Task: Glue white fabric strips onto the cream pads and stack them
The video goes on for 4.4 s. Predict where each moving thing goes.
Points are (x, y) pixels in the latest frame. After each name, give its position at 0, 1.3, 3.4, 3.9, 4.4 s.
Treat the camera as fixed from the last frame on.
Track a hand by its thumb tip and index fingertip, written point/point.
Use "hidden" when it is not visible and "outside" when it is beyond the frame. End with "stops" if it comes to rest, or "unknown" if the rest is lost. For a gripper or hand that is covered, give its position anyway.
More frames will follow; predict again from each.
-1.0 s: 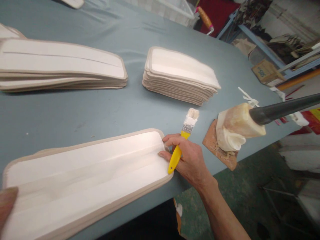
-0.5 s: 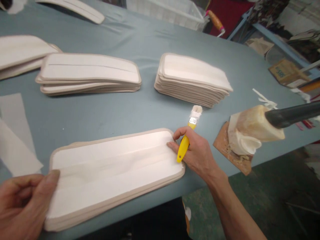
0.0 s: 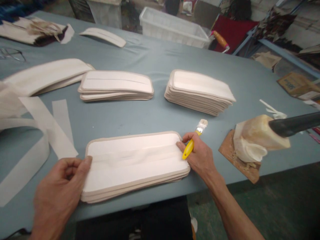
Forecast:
yellow-handled glue brush: (194, 139) (169, 168) (256, 90) (252, 87) hidden
cream pad with beige border: (135, 162) (137, 159) (201, 76) (200, 82) (202, 88)
left hand: (87, 161)/(81, 169) (127, 193)/(118, 160) unknown
right hand: (179, 142)/(183, 142) (157, 174)/(157, 164) (249, 75)/(245, 77) (244, 81)/(247, 83) unknown

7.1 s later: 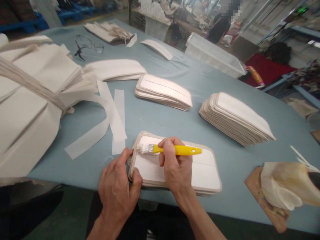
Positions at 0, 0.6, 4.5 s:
yellow-handled glue brush: (169, 149) (182, 157) hidden
white fabric strip: (88, 139) (88, 139) (137, 158)
left hand: (133, 167)/(127, 149) (133, 167)/(128, 149) (160, 163)/(139, 167)
right hand: (167, 140)/(160, 151) (173, 145)/(167, 156) unknown

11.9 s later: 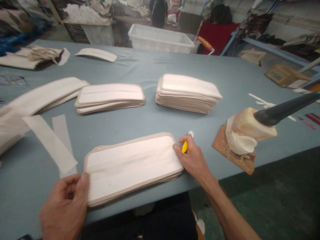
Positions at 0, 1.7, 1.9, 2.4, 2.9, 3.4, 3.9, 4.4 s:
yellow-handled glue brush: (187, 143) (189, 140) (190, 144) (188, 145) (204, 143) (126, 181) (152, 168) (195, 162)
left hand: (83, 177)/(80, 181) (95, 184)/(105, 163) (95, 184)/(103, 163) (96, 182)/(98, 159) (95, 181)/(96, 161) (96, 182)/(93, 160) (95, 183)/(94, 160) (91, 182)/(82, 159)
right hand: (176, 145)/(180, 143) (181, 143)/(181, 140) (176, 149)/(182, 143) (177, 152)/(180, 147) (186, 146)/(192, 144) (110, 201)/(111, 191) (136, 185)/(139, 173) (179, 168)/(183, 161)

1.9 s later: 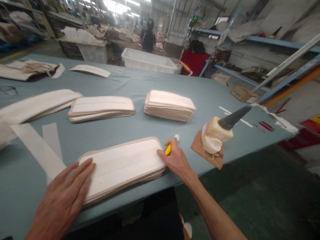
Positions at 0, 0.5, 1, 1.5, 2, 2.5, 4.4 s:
yellow-handled glue brush: (171, 145) (170, 146) (180, 142) (116, 178) (139, 167) (176, 160) (205, 96)
cream pad with beige border: (123, 166) (123, 166) (123, 166) (123, 166) (123, 166) (124, 164) (171, 93)
white fabric strip: (123, 166) (123, 166) (123, 166) (123, 166) (123, 166) (124, 163) (171, 92)
left hand: (86, 185)/(96, 164) (87, 183)/(91, 161) (86, 182)/(88, 162) (86, 184)/(86, 162) (85, 185)/(86, 162) (82, 183)/(74, 162) unknown
right hand: (160, 150)/(166, 146) (161, 153)/(164, 149) (167, 146)/(172, 145) (100, 198)/(102, 185) (125, 184)/(128, 172) (163, 166)/(166, 160) (199, 89)/(199, 91)

